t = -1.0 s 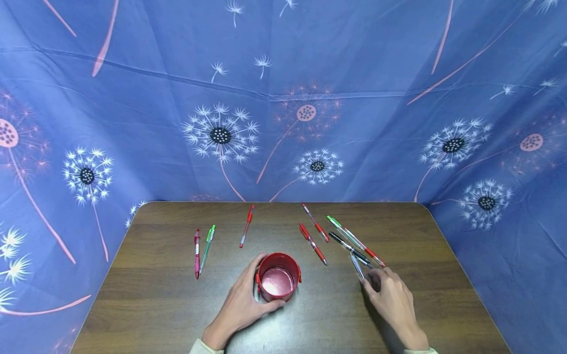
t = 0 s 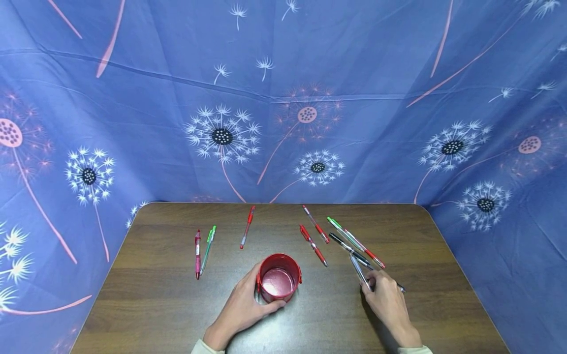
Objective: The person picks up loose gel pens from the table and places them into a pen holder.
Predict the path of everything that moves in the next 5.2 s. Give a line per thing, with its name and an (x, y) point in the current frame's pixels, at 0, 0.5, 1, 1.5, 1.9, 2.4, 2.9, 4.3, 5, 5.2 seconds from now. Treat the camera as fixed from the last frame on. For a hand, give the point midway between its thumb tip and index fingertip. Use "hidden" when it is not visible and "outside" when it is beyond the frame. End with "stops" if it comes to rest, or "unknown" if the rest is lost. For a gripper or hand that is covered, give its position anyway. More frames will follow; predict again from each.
pale blue-grey gel pen: (361, 273) (361, 273) (361, 269) (355, 264) (351, 261) (337, 255) (323, 253) (288, 264) (281, 273) (279, 275)
right hand: (372, 286) (372, 285) (373, 279) (365, 274) (358, 269) (342, 261) (327, 255) (297, 263) (287, 269) (285, 270)

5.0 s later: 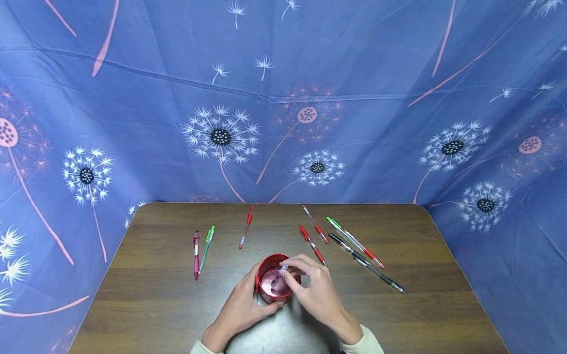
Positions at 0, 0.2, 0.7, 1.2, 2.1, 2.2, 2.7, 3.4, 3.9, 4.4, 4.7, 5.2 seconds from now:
right hand: (286, 271) (284, 272) (284, 277) (288, 274) (298, 270) (299, 269) (322, 268) (356, 279) (379, 275) (381, 273) (379, 275) (379, 279)

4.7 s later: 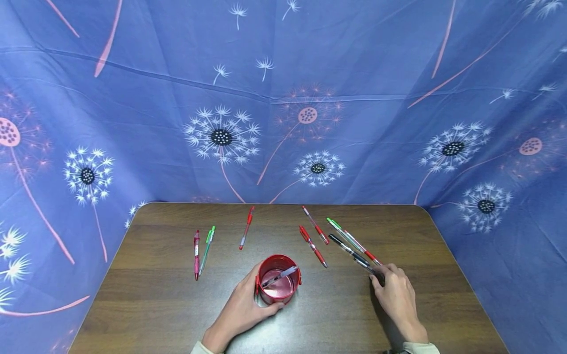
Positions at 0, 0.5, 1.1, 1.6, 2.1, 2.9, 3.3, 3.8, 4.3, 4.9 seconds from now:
black gel pen: (381, 277) (375, 277) (374, 278) (373, 280) (367, 280) (360, 275) (354, 274) (347, 270) (335, 269) (328, 260)
right hand: (380, 276) (380, 280) (380, 281) (378, 283) (372, 282) (366, 274) (361, 272) (353, 267) (342, 265) (337, 259)

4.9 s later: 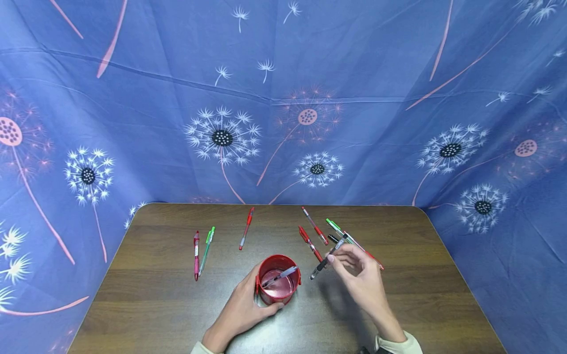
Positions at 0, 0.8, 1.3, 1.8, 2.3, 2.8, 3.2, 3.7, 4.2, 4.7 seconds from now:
black gel pen: (328, 258) (316, 258) (295, 269) (286, 275) (281, 279) stops
right hand: (336, 258) (332, 246) (315, 255) (306, 266) (298, 275) (295, 280) (295, 280) (302, 277) (305, 276) (311, 273)

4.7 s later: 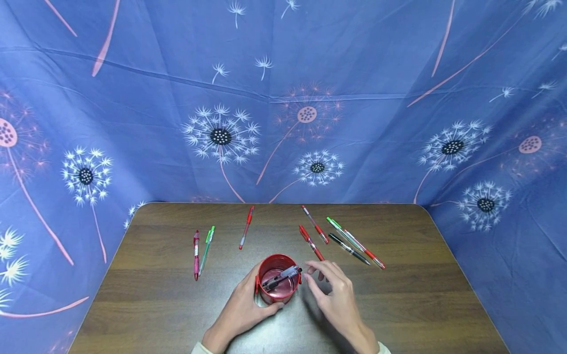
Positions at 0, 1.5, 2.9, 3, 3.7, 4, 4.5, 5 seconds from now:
right hand: (311, 273) (366, 262) (363, 241) (363, 241) (362, 242) (363, 243) stops

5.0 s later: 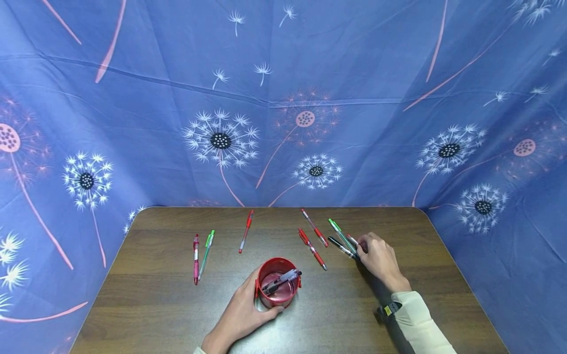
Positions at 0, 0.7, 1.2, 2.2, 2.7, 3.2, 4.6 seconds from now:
red gel pen with clear barrel: (361, 247) (365, 247) (366, 249) (354, 254) (347, 253) (339, 249) (285, 271)
right hand: (367, 247) (371, 248) (371, 248) (366, 240) (361, 242) (359, 239) (296, 269)

